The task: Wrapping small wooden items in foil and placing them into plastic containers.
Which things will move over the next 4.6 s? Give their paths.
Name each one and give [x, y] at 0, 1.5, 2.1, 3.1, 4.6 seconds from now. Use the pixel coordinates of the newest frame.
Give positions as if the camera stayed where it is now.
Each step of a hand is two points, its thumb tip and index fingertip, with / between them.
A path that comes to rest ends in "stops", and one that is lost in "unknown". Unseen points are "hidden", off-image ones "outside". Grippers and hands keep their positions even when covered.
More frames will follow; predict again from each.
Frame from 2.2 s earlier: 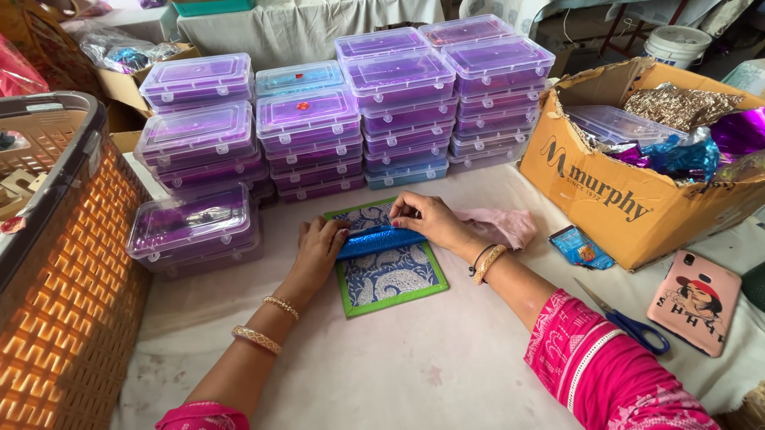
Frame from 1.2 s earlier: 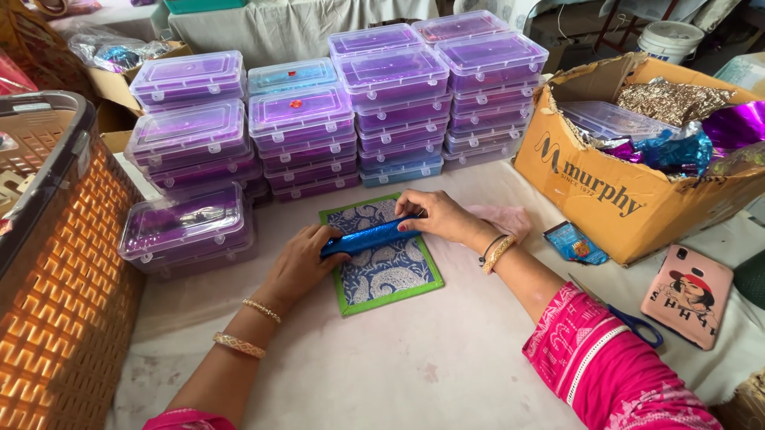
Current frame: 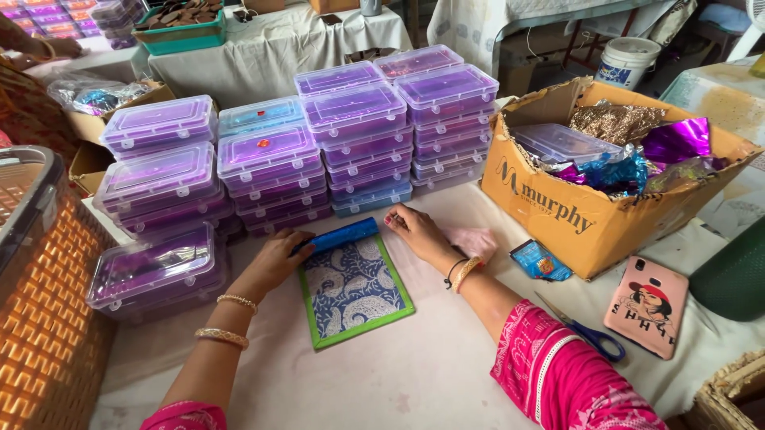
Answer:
right hand: [387, 221]/[391, 220] [391, 234]/[392, 227] [396, 242]/[395, 234] [394, 246]/[394, 237] [401, 258]/[396, 234]

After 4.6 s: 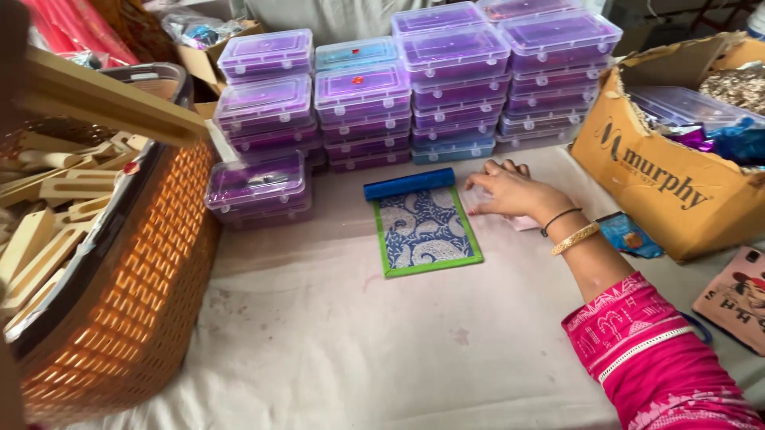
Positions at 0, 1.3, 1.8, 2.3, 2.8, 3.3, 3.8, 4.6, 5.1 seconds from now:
pink cloth: [521, 220] [391, 216] [454, 223] [408, 234] [445, 221] [473, 192] [384, 238] [478, 228] [571, 194]
slotted wooden piece: [114, 93] [394, 218] [414, 224] [415, 219] stops
slotted wooden piece: [110, 112] [365, 270] [365, 270] [365, 270] [365, 270] [365, 270] [388, 256] [413, 240] [420, 241]
left hand: [112, 62]/outside [395, 235]/[391, 217] [396, 238]/[397, 217] [403, 235]/[416, 218] [396, 228]/[398, 211] [380, 242]/[390, 218] [394, 249]/[391, 229] [390, 258]/[380, 235] [383, 228]/[377, 210]
right hand: [471, 213]/[470, 190] [398, 236]/[386, 225] [462, 217]/[453, 214] [414, 229]/[412, 213] [454, 216]/[448, 208] [478, 183]/[471, 170] [400, 250]/[396, 227] [478, 239]/[457, 228] [506, 194]/[503, 173]

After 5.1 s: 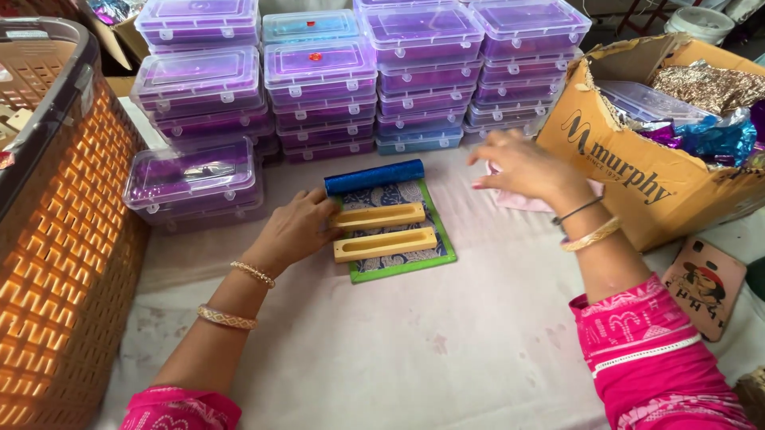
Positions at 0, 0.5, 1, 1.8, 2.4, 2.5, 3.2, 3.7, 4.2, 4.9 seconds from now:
slotted wooden piece: [378, 216] [382, 227] [384, 241] [382, 219] [374, 219] [370, 218] [304, 235] stops
slotted wooden piece: [385, 244] [385, 244] [386, 255] [383, 230] [375, 230] [371, 229] [307, 248] [305, 249] stops
light blue and silver foil sheet: [717, 137] [717, 137] [717, 137] [717, 137] [717, 137] [717, 137] [729, 126] [557, 147] [403, 166] [422, 203]
left hand: [343, 232]/[334, 212] [337, 233]/[338, 215] [353, 268]/[351, 238] [355, 244]/[346, 217] [347, 243]/[338, 220] [341, 243]/[335, 220] [273, 268]/[270, 237] [387, 243]/[372, 183] [384, 202]/[377, 197] [379, 241]/[381, 233]
right hand: [474, 191]/[470, 168] [411, 237]/[409, 214] [418, 262]/[411, 233] [455, 169]/[459, 147] [672, 148]/[673, 120] [687, 129]/[691, 112] outside [591, 80]/[611, 64] [449, 149]/[441, 128] [459, 155]/[451, 151]

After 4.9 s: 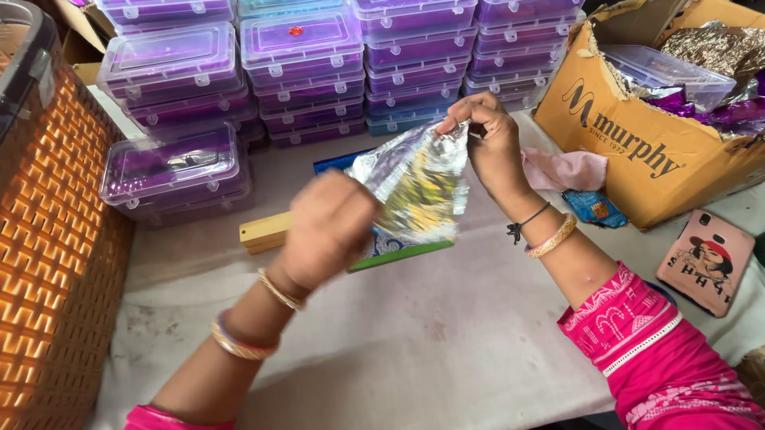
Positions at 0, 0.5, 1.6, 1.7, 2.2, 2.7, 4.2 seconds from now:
slotted wooden piece: [277, 226] [277, 226] [308, 217] [303, 219] [356, 167] [404, 224] [408, 228]
slotted wooden piece: [277, 240] [277, 240] [311, 228] [307, 231] [367, 176] [413, 241] [412, 248]
light blue and silver foil sheet: [412, 185] [421, 219] [400, 244] [400, 239] [395, 245] [401, 239] [401, 239]
left hand: [369, 225]/[370, 217] [427, 272]/[423, 256] [328, 233]/[312, 205] [306, 241]/[291, 212] [350, 211]/[327, 196] [400, 248]/[384, 220] [385, 246]/[369, 226]
right hand: [453, 133]/[444, 129] [437, 155]/[432, 157] [409, 252]/[389, 206] [409, 253]/[390, 207] [408, 252]/[388, 204] [433, 228]/[408, 187] [441, 255]/[428, 216]

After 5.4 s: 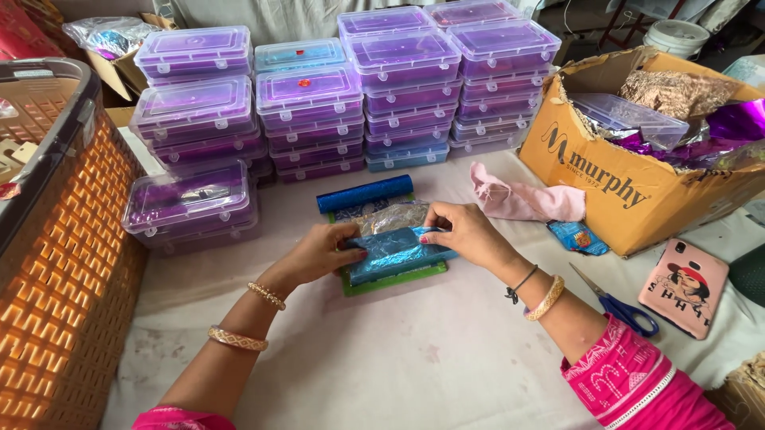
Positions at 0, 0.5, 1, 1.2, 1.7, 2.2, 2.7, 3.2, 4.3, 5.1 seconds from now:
left hand: [367, 254]/[360, 250] [364, 253]/[350, 252] [382, 243]/[383, 226] [398, 267]/[398, 241] [401, 269]/[395, 242] [399, 257]/[383, 244] [387, 243]/[376, 242] [383, 242]/[375, 245] [385, 244]/[373, 239] [387, 260]/[377, 251]
right hand: [421, 239]/[432, 231] [418, 237]/[428, 230] [419, 236]/[425, 223] [421, 232]/[426, 224] [425, 229]/[427, 213] [425, 259]/[427, 233] [421, 240]/[424, 235] [418, 236]/[427, 231] [424, 224]/[413, 209] [434, 260]/[433, 243]

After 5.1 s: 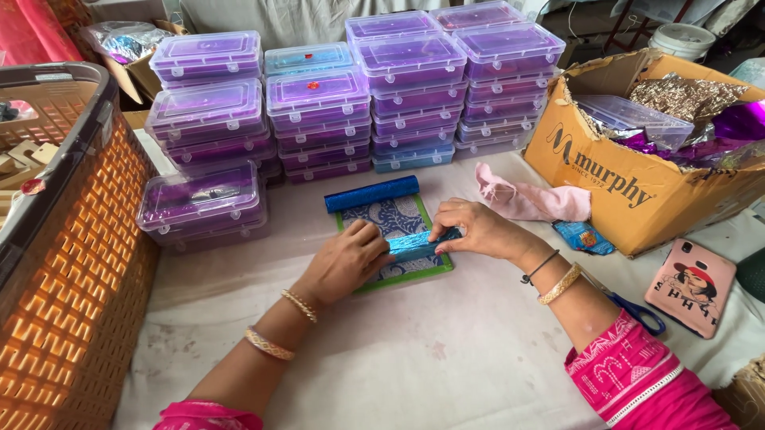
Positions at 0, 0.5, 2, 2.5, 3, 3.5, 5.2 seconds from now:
pink cloth: [531, 199] [531, 199] [531, 199] [531, 199] [531, 199] [531, 199] [508, 216]
light blue and silver foil sheet: [409, 245] [403, 244] [377, 216] stops
left hand: [391, 257]/[381, 248] [377, 262]/[381, 246] [353, 228]/[342, 213] [352, 231]/[343, 215] [352, 232]/[344, 216] [378, 246]/[371, 233] unknown
right hand: [437, 257]/[436, 241] [435, 251]/[432, 239] [412, 207]/[406, 195] [409, 216]/[405, 195] [409, 217]/[406, 190] [436, 193]/[438, 175] [468, 221]/[467, 192]

